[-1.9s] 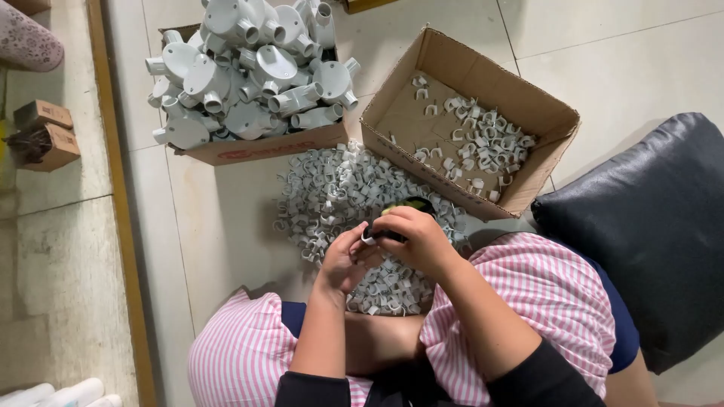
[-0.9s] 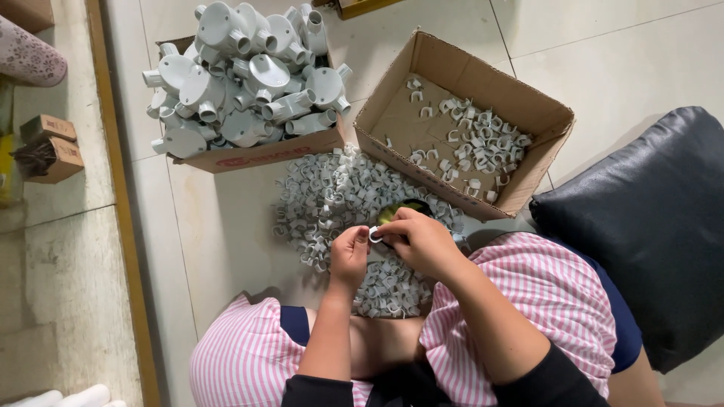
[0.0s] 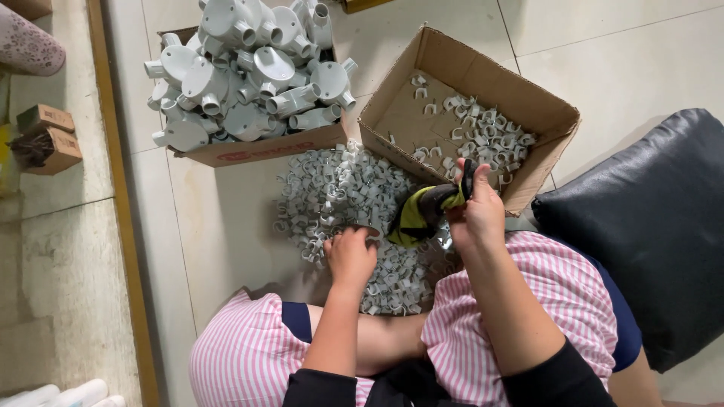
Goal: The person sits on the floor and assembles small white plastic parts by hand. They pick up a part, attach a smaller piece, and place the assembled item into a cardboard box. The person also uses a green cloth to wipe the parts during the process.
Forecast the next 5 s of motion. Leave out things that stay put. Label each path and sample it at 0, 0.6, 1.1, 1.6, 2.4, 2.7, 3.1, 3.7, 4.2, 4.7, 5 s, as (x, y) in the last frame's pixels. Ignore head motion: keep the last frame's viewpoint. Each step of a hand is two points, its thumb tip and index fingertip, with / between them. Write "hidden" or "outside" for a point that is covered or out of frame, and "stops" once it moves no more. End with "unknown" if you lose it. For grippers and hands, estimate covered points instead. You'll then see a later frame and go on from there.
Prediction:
green and black cloth: (423, 211) (409, 216) (394, 217) (406, 205) (409, 207) (395, 218) (414, 205) (415, 207) (406, 212) (418, 204) (408, 205)
small white plastic clip: hidden (374, 221) (361, 215) (366, 215) (362, 212) (360, 213) (361, 217) (364, 220) (366, 217) (365, 225) (358, 220)
left hand: (373, 244)/(373, 239) (383, 226)/(368, 210) (367, 220)/(342, 198) (370, 224)/(362, 194) (361, 219)/(356, 195) (356, 215)/(357, 200) (357, 221)/(363, 207) (359, 219)/(362, 211) (371, 224)/(363, 205) (374, 229)/(364, 217) (361, 222)/(352, 211)
right hand: (489, 163)/(462, 161) (418, 189)/(419, 183) (381, 219)/(368, 214) (385, 229)/(373, 224) (386, 223)/(366, 216) (384, 218)/(375, 207) (377, 219)/(361, 211) (379, 244)/(374, 246) (378, 217)/(373, 212) (379, 220)/(370, 219) (388, 223)/(384, 225)

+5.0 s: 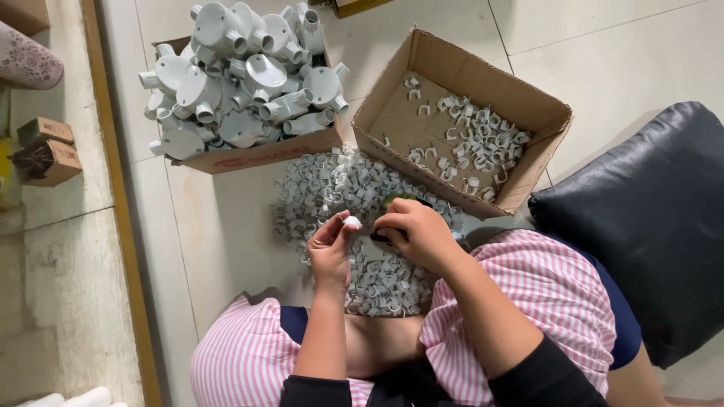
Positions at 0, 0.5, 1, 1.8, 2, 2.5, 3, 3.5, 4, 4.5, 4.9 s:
green and black cloth: (399, 206) (412, 207) (392, 221) (403, 209) (396, 224) (410, 217) (392, 222) (402, 206) (399, 211) (396, 211) (406, 209)
small white plastic clip: (352, 223) (362, 224) (364, 220) (364, 218) (388, 183) hidden hidden hidden hidden hidden hidden
left hand: (355, 224)/(346, 214) (372, 229)/(361, 209) (367, 226)/(355, 212) (367, 226)/(355, 211) (364, 223)/(350, 203) (369, 252)/(367, 241) (364, 229)/(365, 218) (359, 221)/(355, 207) (371, 231)/(362, 212) (354, 223)/(355, 202) (366, 227)/(362, 205)
right hand: (380, 225)/(376, 226) (373, 221)/(365, 216) (382, 210)/(378, 205) (376, 232)/(372, 221) (396, 192)/(391, 184) (428, 178)/(420, 170) (379, 219)/(373, 205) (367, 223)/(365, 217) (373, 215)/(375, 210) (368, 220)/(363, 201) (375, 220)/(367, 210)

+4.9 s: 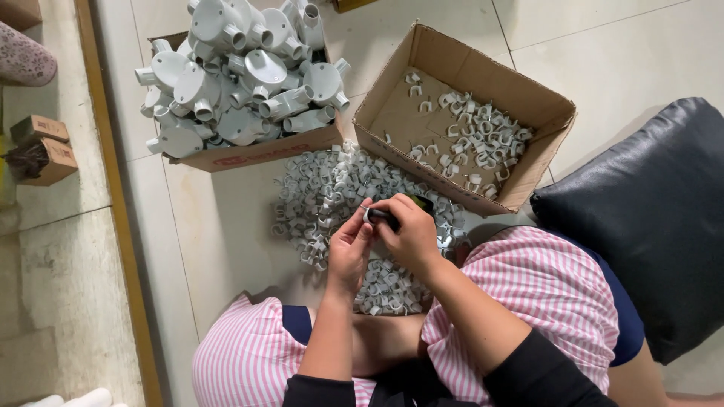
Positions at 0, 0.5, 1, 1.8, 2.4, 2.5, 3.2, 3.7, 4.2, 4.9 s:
green and black cloth: (409, 206) (387, 212) (406, 203) (404, 205) (404, 206) (404, 205) (407, 204) (406, 206) stops
left hand: (369, 224)/(365, 203) (364, 217)/(359, 202) (360, 219)/(352, 206) (363, 217)/(364, 207) (360, 217)/(363, 208) (362, 218)/(367, 209) (365, 218)/(367, 208) (355, 215)/(357, 205) (356, 217)/(357, 207) (371, 219)/(371, 209)
right hand: (379, 218)/(370, 208) (379, 208)/(376, 189) (373, 219)/(371, 215) (374, 229)/(381, 225) (371, 229)/(373, 221) (373, 223)/(376, 217) (375, 224)/(379, 219) (369, 227)/(375, 223) (371, 226)/(376, 223) (381, 212)/(379, 210)

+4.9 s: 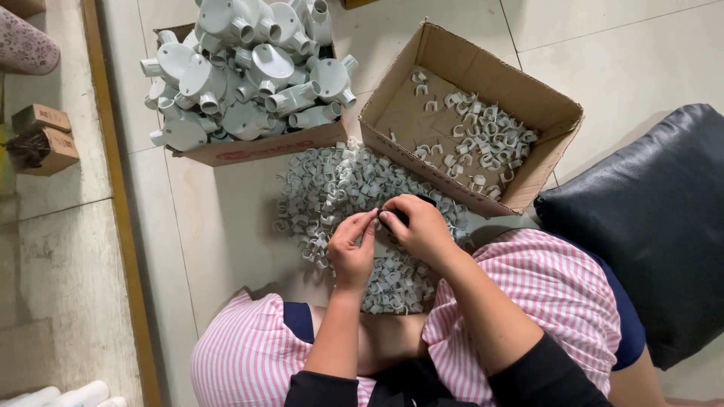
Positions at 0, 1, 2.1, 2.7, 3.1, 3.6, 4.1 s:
green and black cloth: (407, 209) (397, 224) (417, 214) (408, 204) stops
left hand: (375, 219)/(375, 208) (370, 216)/(377, 212) (360, 238)/(358, 236) (363, 221)/(367, 215) (362, 220)/(365, 214) (368, 225)/(369, 220) (368, 225)/(369, 221)
right hand: (385, 211)/(383, 209) (390, 218)/(385, 214) (421, 185)/(425, 171) (380, 220)/(380, 220) (379, 234)/(379, 233) (381, 225)/(382, 219) (381, 219)/(381, 214)

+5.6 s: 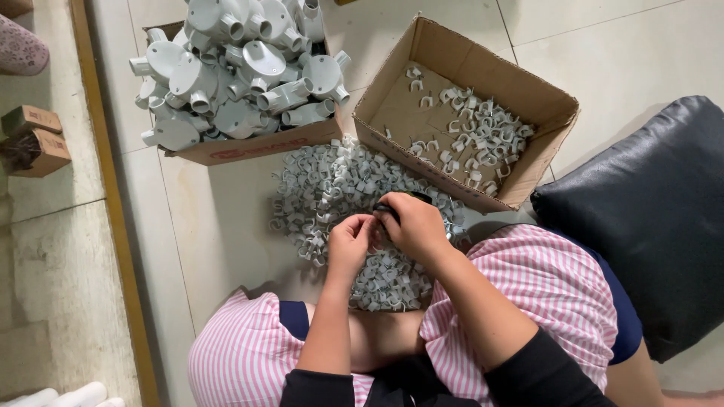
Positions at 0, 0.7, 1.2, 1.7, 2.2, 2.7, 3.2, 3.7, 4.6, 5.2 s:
green and black cloth: (405, 201) (396, 209) (399, 211) (400, 205) (412, 206) (405, 207) (411, 212) (408, 215) (398, 227) (403, 206)
small white plastic clip: hidden hidden hidden hidden hidden hidden hidden (368, 211) (380, 222) (369, 215)
left hand: (373, 218)/(380, 222) (360, 214)/(369, 216) (353, 213)/(358, 212) (348, 209)/(354, 206) (354, 217)/(365, 213) (367, 215)/(372, 213) (353, 235)/(358, 219) (366, 217)/(366, 205) (381, 226)/(379, 216) (368, 219)/(363, 211)
right hand: (382, 214)/(380, 205) (379, 214)/(369, 204) (390, 215)/(374, 213) (376, 221)/(358, 216) (383, 217)/(362, 220) (373, 223)/(375, 202) (446, 161)/(430, 160) (410, 197)/(414, 178) (385, 221)/(379, 223) (377, 222)/(372, 212)

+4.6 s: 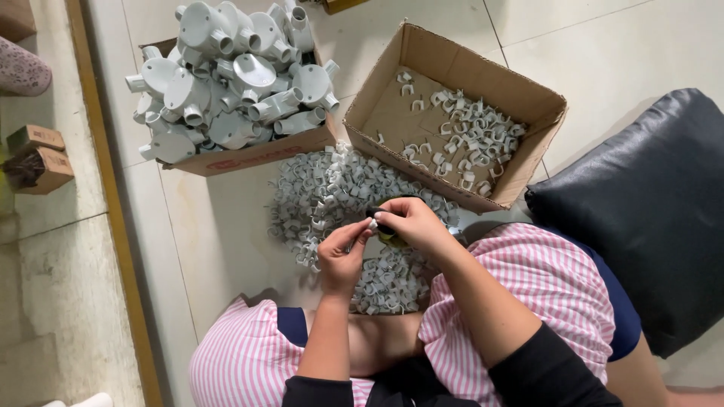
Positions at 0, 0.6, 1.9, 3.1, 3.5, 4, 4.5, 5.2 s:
green and black cloth: (390, 230) (395, 209) (381, 230) (387, 212) (393, 209) (396, 216) (417, 198) (416, 201)
small white plastic clip: (372, 225) (363, 218) (370, 227) (357, 215) (350, 219) (403, 182) (465, 148) (464, 159)
left hand: (374, 229)/(371, 219) (362, 223)/(356, 214) (362, 220)/(368, 220) (352, 215)/(350, 204) (348, 218)/(346, 203) (321, 216)/(323, 207) (345, 240)/(345, 221) (350, 225)/(345, 217)
right hand: (377, 224)/(371, 226) (369, 225)/(364, 216) (378, 212)/(366, 216) (365, 215)/(359, 202) (363, 227)/(357, 203) (416, 170)/(412, 169) (473, 162)/(467, 170) (459, 164)/(459, 157)

